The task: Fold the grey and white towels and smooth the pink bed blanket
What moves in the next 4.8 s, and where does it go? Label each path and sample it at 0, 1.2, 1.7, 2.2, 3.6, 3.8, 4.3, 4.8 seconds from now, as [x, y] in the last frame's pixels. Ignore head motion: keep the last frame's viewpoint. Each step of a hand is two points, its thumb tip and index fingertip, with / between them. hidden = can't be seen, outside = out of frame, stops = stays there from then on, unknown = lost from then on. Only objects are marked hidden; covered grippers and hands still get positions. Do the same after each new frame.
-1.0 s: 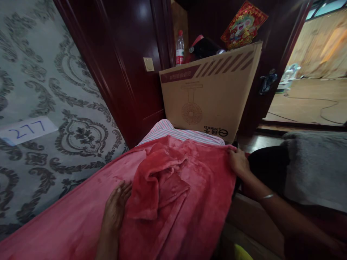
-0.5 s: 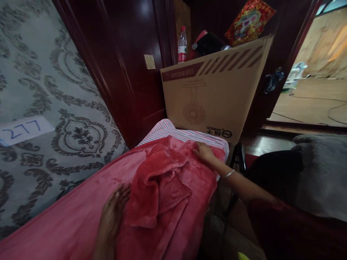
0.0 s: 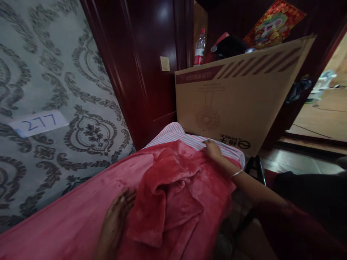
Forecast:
pink fleece blanket: [133, 209] [132, 208] [135, 210] [134, 203] [126, 234] [120, 242] [110, 242] [104, 247]
right hand: [205, 148]/[202, 144] [168, 139]/[168, 138] [168, 135]/[168, 135] [173, 136]/[173, 132] [189, 177]/[184, 170] [173, 182]/[165, 166] [161, 149]/[157, 149] [145, 162]/[142, 159]

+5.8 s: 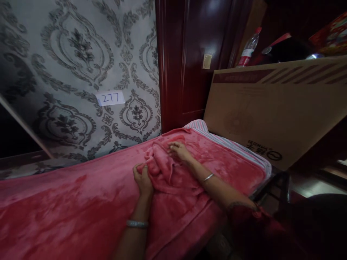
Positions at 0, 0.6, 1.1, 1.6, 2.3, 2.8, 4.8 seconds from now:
pink fleece blanket: [136, 195] [134, 202] [131, 204] [130, 205] [131, 201] [132, 203] [152, 180]
left hand: [146, 165]/[143, 165] [143, 168]/[138, 164] [139, 167]/[136, 164] [140, 167]/[138, 164] [141, 163]/[140, 163] [140, 162]/[137, 161] [163, 170]/[164, 168]
right hand: [170, 145]/[167, 143] [171, 154]/[169, 154] [143, 171]/[142, 159] [156, 159]/[153, 154] [166, 159]/[161, 157] [198, 189]/[192, 179] [254, 145]/[254, 148]

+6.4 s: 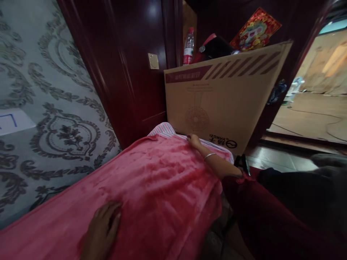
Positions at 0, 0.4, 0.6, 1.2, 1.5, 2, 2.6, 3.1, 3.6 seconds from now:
pink fleece blanket: [127, 202] [124, 204] [125, 210] [123, 214] [124, 208] [125, 203] [125, 201] [118, 225] [113, 242]
left hand: [118, 213]/[121, 208] [118, 216]/[122, 208] [118, 217]/[122, 208] [115, 226]/[117, 204] [116, 222]/[117, 206] [123, 209]/[119, 198] [120, 208]/[119, 197] [119, 210]/[117, 198] [108, 188]/[110, 188]
right hand: [187, 138]/[185, 136] [173, 138]/[175, 138] [171, 134]/[172, 135] [172, 133]/[172, 134] [174, 134]/[175, 133] [200, 145]/[203, 147] [207, 148]/[212, 149] [196, 150]/[196, 144] [198, 156]/[198, 150]

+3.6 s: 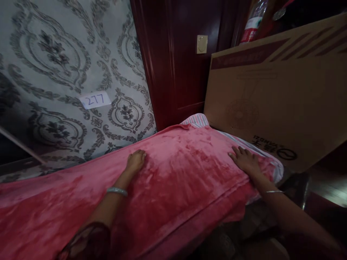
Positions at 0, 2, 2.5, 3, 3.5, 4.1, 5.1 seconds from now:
pink fleece blanket: [144, 189] [161, 167] [145, 176] [142, 180] [147, 175] [146, 177] [138, 215]
right hand: [231, 153]/[233, 148] [254, 152]/[255, 148] [261, 157]/[267, 158] [273, 159]/[272, 157] [266, 166]/[268, 169] [279, 168]/[274, 166] [240, 172]/[242, 163]

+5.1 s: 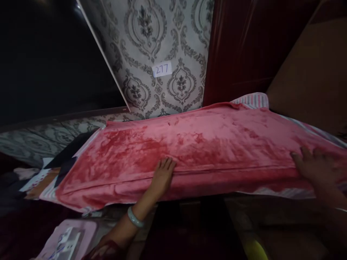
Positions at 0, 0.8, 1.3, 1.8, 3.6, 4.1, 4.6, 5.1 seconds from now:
pink fleece blanket: [182, 155] [177, 157] [173, 153] [170, 149] hidden hidden [178, 142] [191, 134]
left hand: [167, 171]/[175, 162] [155, 146]/[161, 143] [152, 125]/[151, 127] [149, 123]/[148, 127] unknown
right hand: [293, 151]/[300, 146] [218, 133]/[218, 127] [201, 128]/[201, 123] [200, 127]/[201, 123] unknown

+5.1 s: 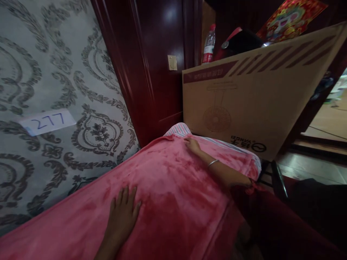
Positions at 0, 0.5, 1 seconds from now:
pink fleece blanket: [141, 206] [145, 196] [149, 193]
right hand: [183, 142]/[181, 138] [186, 143]/[185, 139] [188, 143]/[188, 141]

